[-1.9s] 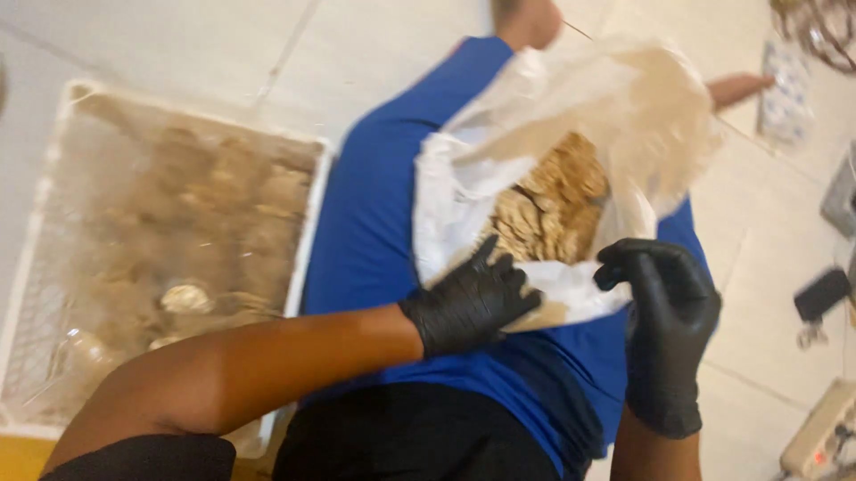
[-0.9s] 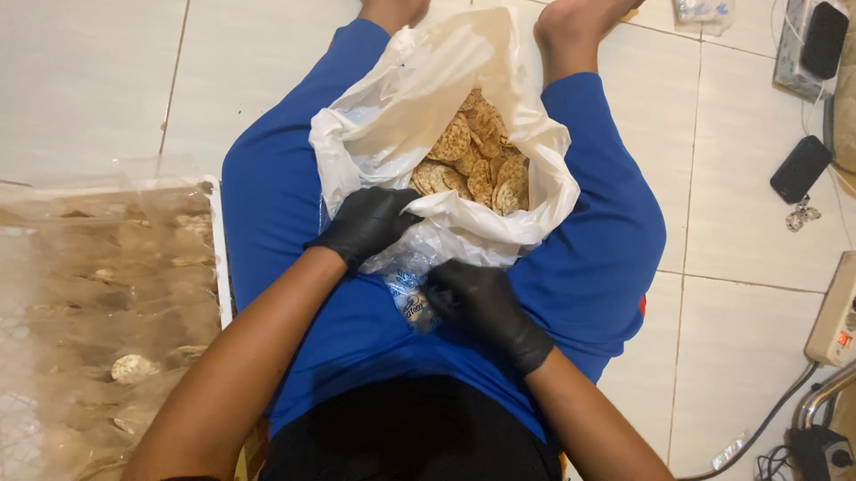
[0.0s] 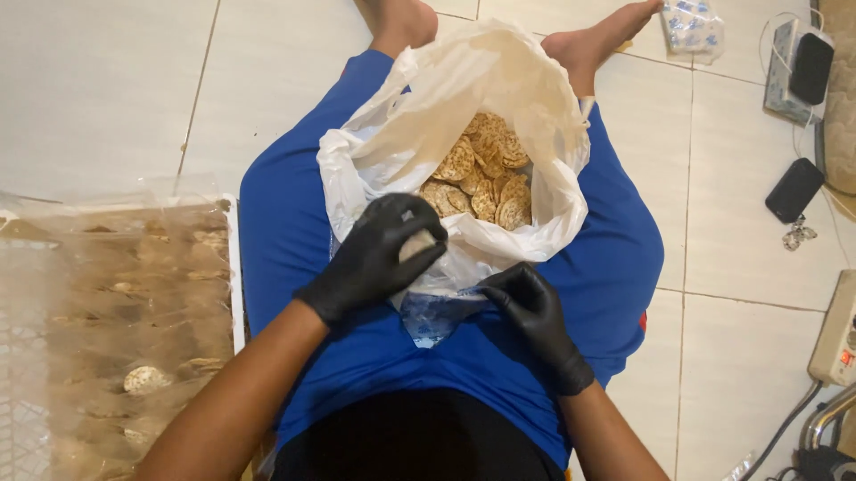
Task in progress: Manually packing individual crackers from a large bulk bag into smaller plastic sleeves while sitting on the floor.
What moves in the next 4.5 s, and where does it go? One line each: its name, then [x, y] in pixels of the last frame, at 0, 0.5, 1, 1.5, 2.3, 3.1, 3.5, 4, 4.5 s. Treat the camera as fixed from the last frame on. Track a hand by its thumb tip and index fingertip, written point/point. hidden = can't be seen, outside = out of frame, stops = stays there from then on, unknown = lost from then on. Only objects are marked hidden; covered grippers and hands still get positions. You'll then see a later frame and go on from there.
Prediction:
clear plastic sleeve: hidden hidden hidden [422, 289] [450, 248] [459, 255] [461, 234] [454, 229] [451, 224]
left hand: [443, 252]/[442, 237] [429, 290]/[426, 287] [420, 284]/[416, 278] [429, 277]/[435, 264] [427, 205]/[425, 201] [468, 197]/[475, 198] [467, 209]/[437, 228] [473, 196]/[471, 195] [474, 206]/[469, 196]
right hand: [486, 290]/[493, 288] [466, 297]/[474, 292] [436, 311]/[436, 285] [428, 306]/[433, 269] [470, 268]/[468, 261] [493, 237]/[483, 258] [488, 220]/[480, 227] [512, 173]/[496, 154] [503, 181]/[492, 176]

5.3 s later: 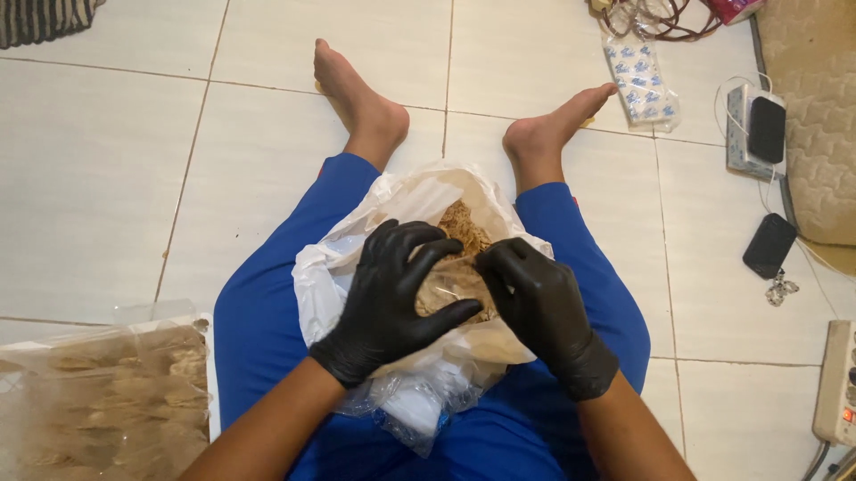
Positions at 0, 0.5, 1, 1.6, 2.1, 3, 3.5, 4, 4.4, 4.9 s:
clear plastic sleeve: [448, 297] [452, 299] [462, 284] [451, 302] [453, 292] [438, 283] [435, 303] [438, 311] [439, 283] [434, 312]
left hand: [481, 309]/[457, 252] [444, 285]/[437, 277] [458, 269]/[467, 260] [429, 282]/[437, 276] [440, 300]/[432, 283] [428, 310]/[422, 302] [439, 322]/[420, 296] [410, 315]/[420, 311] [423, 308]/[406, 317] [395, 299]/[408, 299]
right hand: [481, 264]/[481, 268] [467, 276]/[467, 280] [472, 253]/[470, 256] [462, 290]/[463, 278] [468, 281]/[479, 268] [463, 294]/[462, 283] [458, 312]/[465, 286] [463, 314]/[462, 309] [457, 305]/[468, 293] [461, 313]/[458, 319]

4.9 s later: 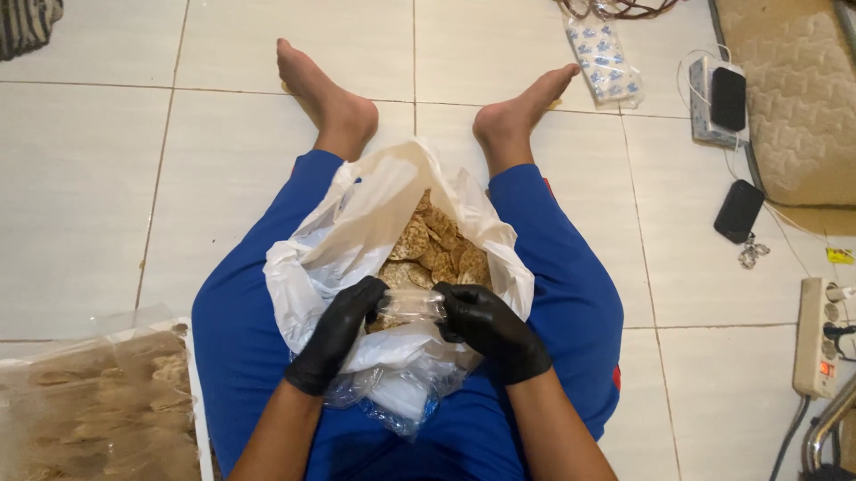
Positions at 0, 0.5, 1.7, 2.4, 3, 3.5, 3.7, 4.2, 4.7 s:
clear plastic sleeve: [409, 302] [413, 273] [410, 303] [429, 309] [380, 256] [384, 264] stops
round cracker: hidden hidden hidden hidden hidden [429, 251] [410, 265] [378, 264] [378, 265]
left hand: [371, 292]/[385, 292] [382, 291]/[379, 282] [377, 298]/[384, 297] [410, 325]/[402, 329] [363, 251]/[365, 243] [374, 261]/[377, 251] [386, 265]/[385, 254] [387, 268]/[372, 242] [386, 268]/[375, 244]
right hand: [435, 300]/[432, 306] [438, 281]/[445, 280] [441, 305]/[433, 299] [468, 299]/[463, 295] [446, 270]/[429, 251] [440, 256]/[449, 247] [423, 268]/[431, 260] [470, 282]/[460, 275] [446, 274]/[451, 263]

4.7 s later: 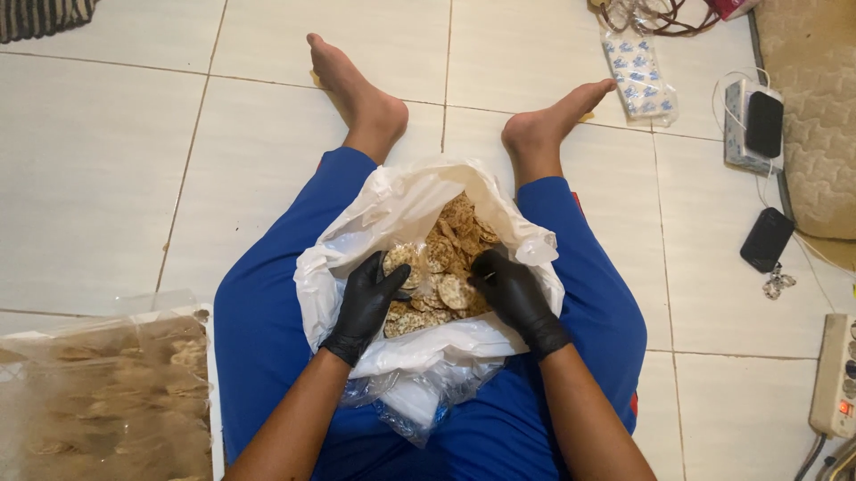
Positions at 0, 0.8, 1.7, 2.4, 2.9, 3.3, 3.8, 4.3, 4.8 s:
round cracker: hidden [456, 268] [416, 271] [413, 269] hidden hidden hidden hidden hidden
round cracker: hidden hidden hidden [460, 259] [433, 275] [426, 275] [422, 272] hidden hidden
round cracker: hidden hidden hidden hidden hidden hidden hidden [430, 271] [411, 265]
right hand: [469, 279]/[474, 268] [474, 260]/[482, 257] [457, 262]/[451, 255] [461, 262]/[468, 250] [435, 282]/[442, 273] [484, 241]/[480, 234] [478, 259]/[483, 263] [454, 280]/[442, 276] [470, 249]/[460, 237]

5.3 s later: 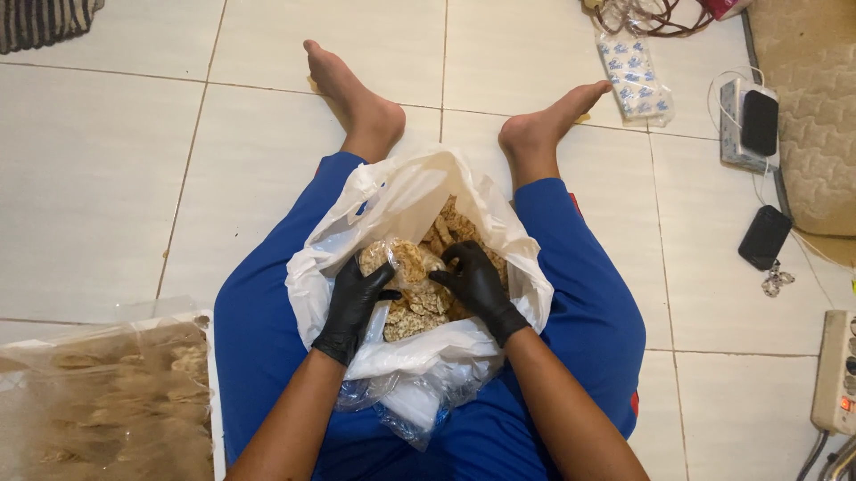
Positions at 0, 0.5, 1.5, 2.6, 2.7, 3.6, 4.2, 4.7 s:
round cracker: hidden [436, 271] [415, 261] [402, 253] [406, 255] hidden hidden hidden
round cracker: hidden hidden [455, 267] [449, 249] [450, 254] [403, 254] [405, 255] hidden
round cracker: hidden hidden hidden hidden hidden hidden [440, 283] [423, 272]
right hand: [431, 273]/[443, 262] [442, 279]/[452, 262] [456, 265]/[456, 256] [458, 243]/[464, 240] [453, 253]/[464, 242] [430, 284]/[420, 263] [440, 272]/[442, 266] [427, 273]/[445, 271]

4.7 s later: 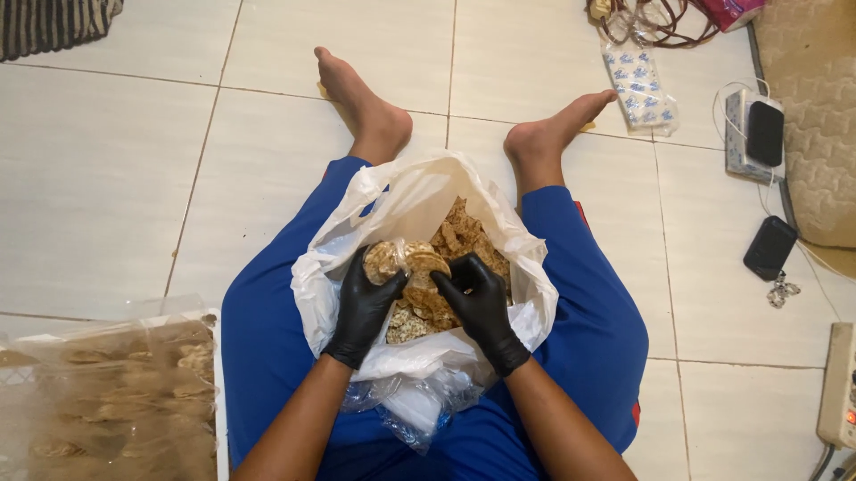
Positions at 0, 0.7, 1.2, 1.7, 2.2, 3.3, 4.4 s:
clear plastic sleeve: [395, 262] [434, 259] [432, 262] [425, 266] [446, 294] [431, 310] [438, 293]
round cracker: [427, 274] [450, 270] [445, 275] [430, 271] [446, 292] [433, 313] [434, 293]
left hand: [411, 272]/[390, 242] [428, 274]/[429, 263] [426, 277]/[425, 276] [416, 279]/[414, 280] [407, 269]/[412, 239] [390, 263]/[424, 274] [362, 262]/[395, 255]
right hand: [431, 275]/[448, 273] [426, 281]/[440, 260] [425, 289]/[438, 274] [416, 292]/[432, 274] [478, 256]/[467, 271] [457, 311]/[472, 316] [483, 291]/[488, 277]

